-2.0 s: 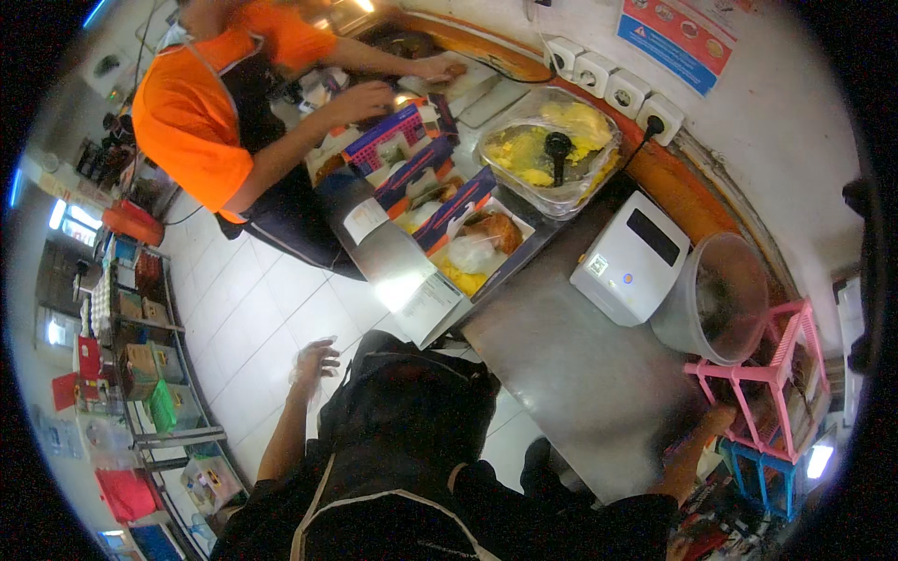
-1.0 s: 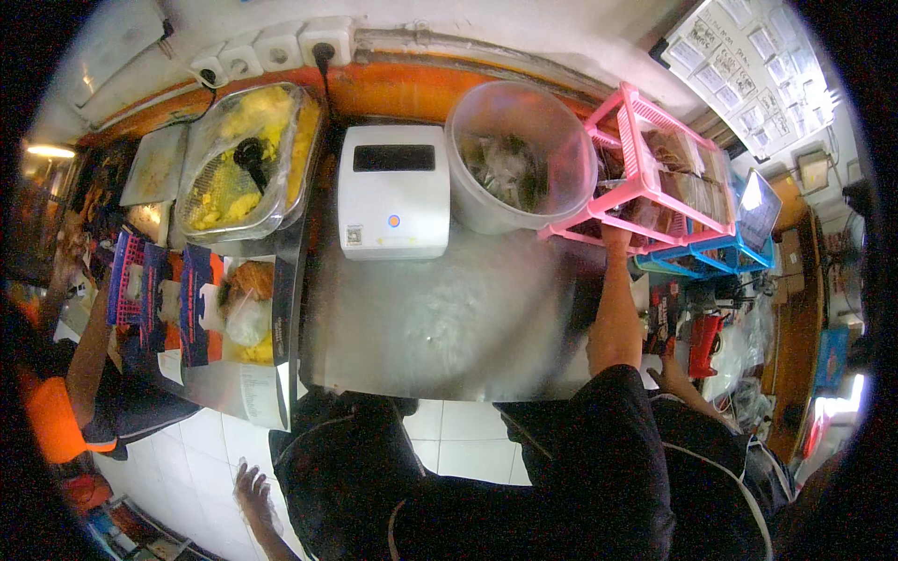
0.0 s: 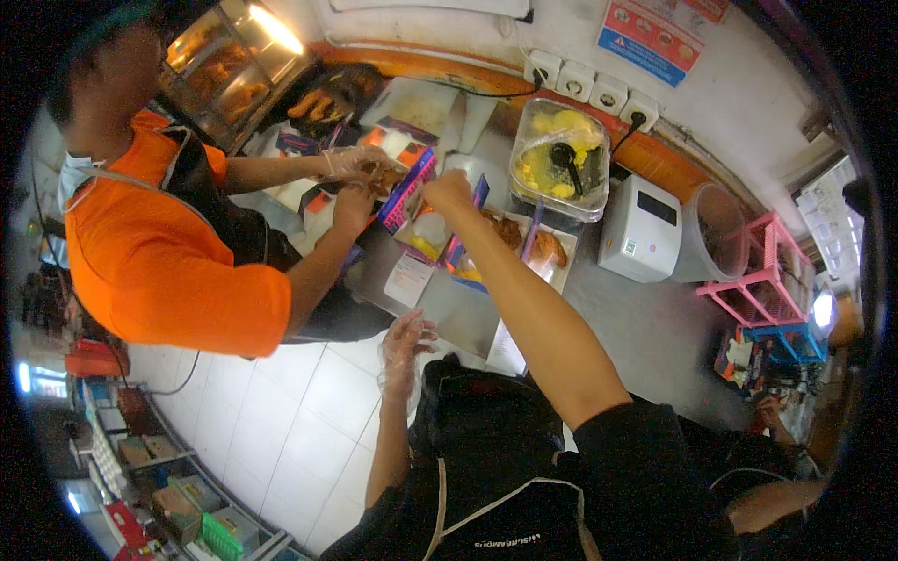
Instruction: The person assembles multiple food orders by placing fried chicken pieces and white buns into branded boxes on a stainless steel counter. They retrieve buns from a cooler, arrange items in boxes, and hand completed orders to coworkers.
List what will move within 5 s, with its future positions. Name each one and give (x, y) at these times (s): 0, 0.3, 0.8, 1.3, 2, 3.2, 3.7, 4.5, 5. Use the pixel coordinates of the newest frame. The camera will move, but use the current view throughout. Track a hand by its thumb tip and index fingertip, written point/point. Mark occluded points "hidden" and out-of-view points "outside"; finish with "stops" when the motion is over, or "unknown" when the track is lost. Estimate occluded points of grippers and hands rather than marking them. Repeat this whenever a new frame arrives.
navy meal box with chicken, rice and egg: (544, 258) (544, 258) (537, 270) (628, 339) (702, 349) stops
navy meal box with chicken, rice and egg: (484, 241) (484, 241) (484, 241) (484, 241) (484, 241) (580, 312) (655, 336) (674, 336) (674, 336)
white paper receipt: (511, 348) (511, 348) (511, 348) (511, 348) (564, 365) (653, 397) (675, 405) hidden hidden
left hand: (417, 324)/(421, 313) (419, 330)/(424, 316) (520, 276)/(506, 273) (613, 347)/(594, 346) (514, 332)/(506, 314) (543, 330)/(534, 322) (629, 346)/(617, 329) (557, 376)/(552, 369) (389, 243)/(383, 234)
right hand: (425, 185)/(442, 176) (402, 206)/(410, 194) (547, 303)/(548, 300) (626, 362)/(620, 358) (543, 362)/(559, 365) (640, 404)/(642, 403) (662, 413)/(667, 418) (680, 401)/(691, 402) (407, 283)/(414, 286)

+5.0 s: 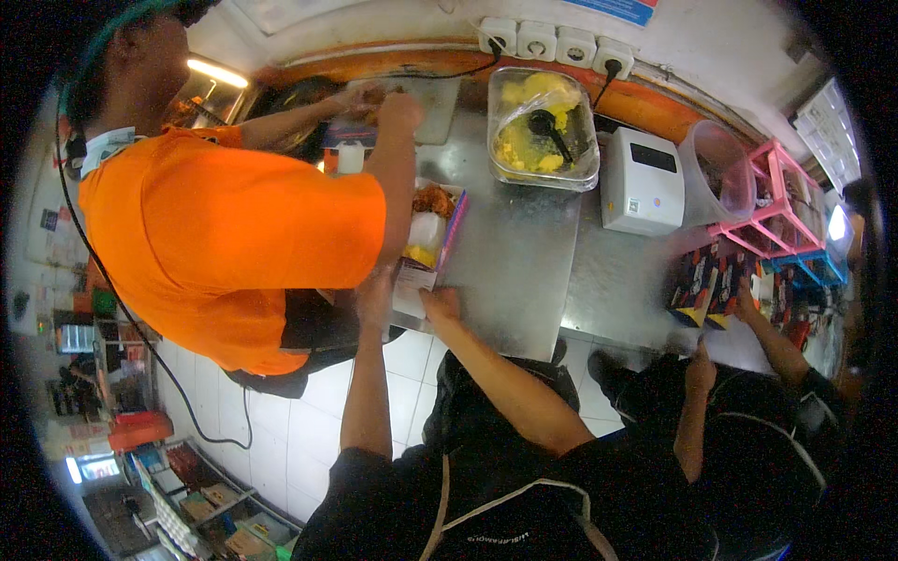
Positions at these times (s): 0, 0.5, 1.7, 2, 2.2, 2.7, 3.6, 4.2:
pink and purple meal box: (429, 227) (437, 245) (625, 273) (629, 276) (634, 278) (630, 268) (655, 278) (665, 278)
white paper receipt: (411, 292) (542, 306) (654, 340) (635, 349) (638, 324) (626, 331) (632, 335) (645, 339)
left hand: (390, 262)/(382, 252) (411, 285)/(405, 265) (593, 287)/(576, 271) (596, 277)/(582, 265) (604, 286)/(590, 271) (593, 296)/(587, 275) (613, 303)/(607, 288) (529, 415)/(528, 402)
right hand: (418, 293)/(426, 292) (541, 315)/(545, 303) (646, 352)/(646, 349) (635, 356)/(629, 359) (629, 331)/(625, 334) (658, 322)/(649, 320) (633, 338)/(634, 342) (595, 397)/(597, 392)

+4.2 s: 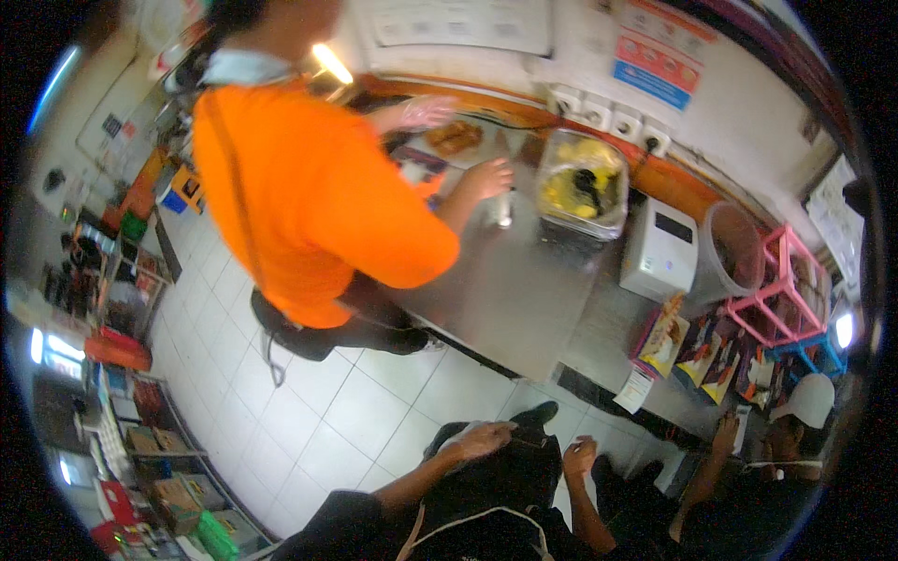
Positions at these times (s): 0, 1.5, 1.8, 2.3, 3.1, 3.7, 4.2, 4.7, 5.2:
left hand: (509, 437)/(510, 427) (310, 428)/(317, 426) (326, 374)/(337, 374) (424, 160)/(451, 133) (444, 160)/(484, 138) (467, 146)/(469, 137) (463, 164)/(478, 154) (475, 167)/(496, 147) (477, 160)/(485, 151)
right hand: (575, 446)/(579, 441) (400, 436)/(405, 433) (420, 401)/(423, 401) (453, 250)/(448, 251) (447, 285)/(444, 280) (491, 243)/(507, 242) (500, 217)/(508, 221) (498, 221)/(502, 227) (500, 222)/(504, 228)

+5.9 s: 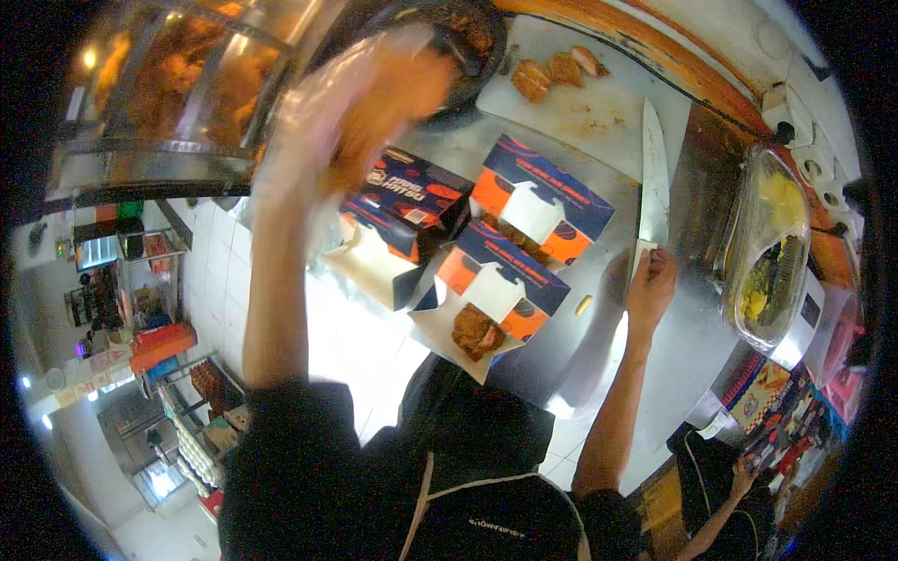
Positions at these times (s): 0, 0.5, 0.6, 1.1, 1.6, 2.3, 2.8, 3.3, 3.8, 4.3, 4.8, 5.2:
fried chicken piece: (382, 109) (384, 252) (384, 236) (387, 238) (422, 264) (401, 269) stops
sliced fried chicken piece: (556, 72) (556, 72) (556, 72) (556, 72) (556, 72) (551, 74) (560, 92) (595, 74) (357, 166) (417, 158) (459, 154) (467, 167)
navy and orange takeaway box: (414, 194) (414, 194) (414, 194) (414, 194) (414, 194) (414, 194) (414, 194) (414, 194) (420, 152) (449, 136) stops
left hand: (385, 94)/(407, 84) (387, 246)/(389, 234) (394, 235)/(395, 226) (403, 235)/(398, 212) (410, 263)/(417, 237) (588, 52)/(546, 52) (596, 87)/(575, 76) (617, 82)/(607, 64) (367, 180)/(364, 145) (437, 142)/(433, 133) (464, 158)/(465, 155) (488, 164)/(481, 160)
right hand: (652, 254)/(657, 253) (418, 303)/(408, 280) (421, 299)/(413, 279) (435, 309)/(428, 291) (431, 311)/(421, 298) (610, 352)/(592, 343) (589, 372)/(572, 366) (595, 344)/(578, 333) (448, 172)/(449, 158) (473, 129)/(478, 122) (489, 122)/(491, 115) (480, 122)/(484, 121)

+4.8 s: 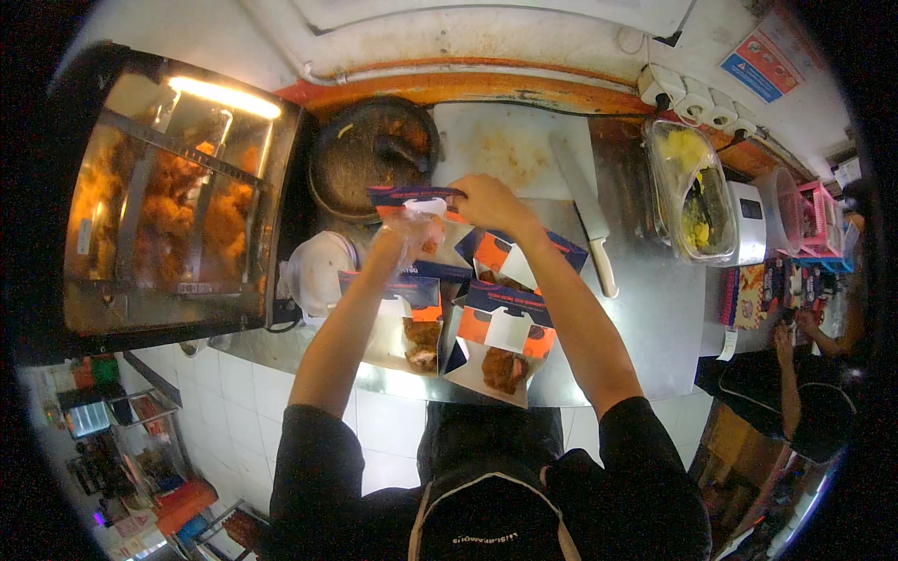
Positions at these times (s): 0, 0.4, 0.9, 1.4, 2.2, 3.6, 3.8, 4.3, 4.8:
sliced fried chicken piece: (428, 238) (438, 247) (450, 257) (447, 252) hidden hidden hidden hidden hidden
gray cooler lid: hidden hidden hidden hidden hidden (68, 331) (68, 331) (65, 288) (57, 279)
left hand: (435, 240)/(434, 237) (455, 237)/(447, 237) (459, 260)/(442, 243) (445, 247)/(434, 238) (356, 441)/(363, 432) (277, 520)/(281, 515) (246, 506)/(250, 502) (189, 435)/(196, 432) (171, 410)/(178, 408)
right hand: (450, 203)/(447, 197) (441, 206)/(442, 204) (441, 203)/(441, 195) (529, 220)/(540, 184) (349, 367)/(345, 347) (137, 413)/(137, 406) (95, 348)/(97, 336) (84, 291)/(89, 281) (76, 293)/(81, 286)

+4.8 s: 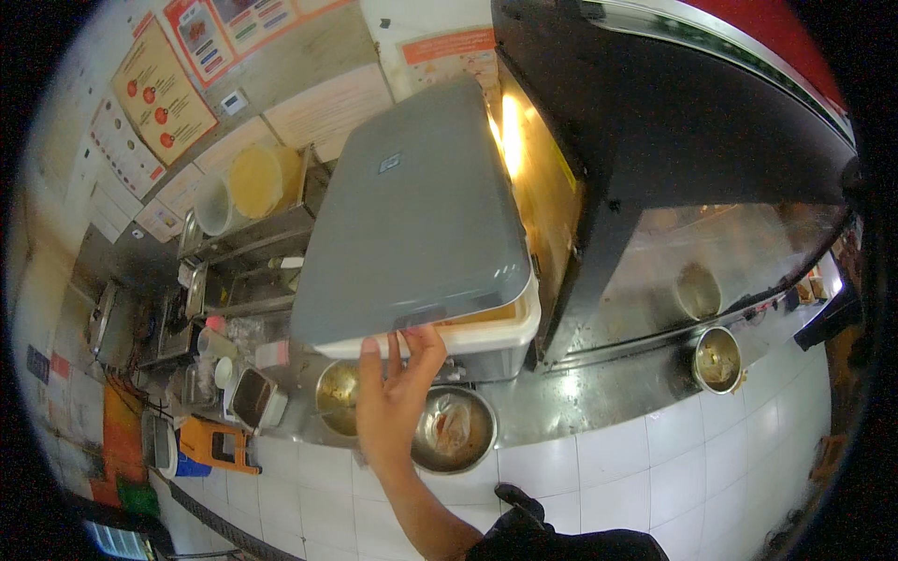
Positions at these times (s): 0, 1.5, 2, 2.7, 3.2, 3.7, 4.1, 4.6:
right hand: (370, 341)/(416, 320) (348, 550)/(338, 539) outside unknown

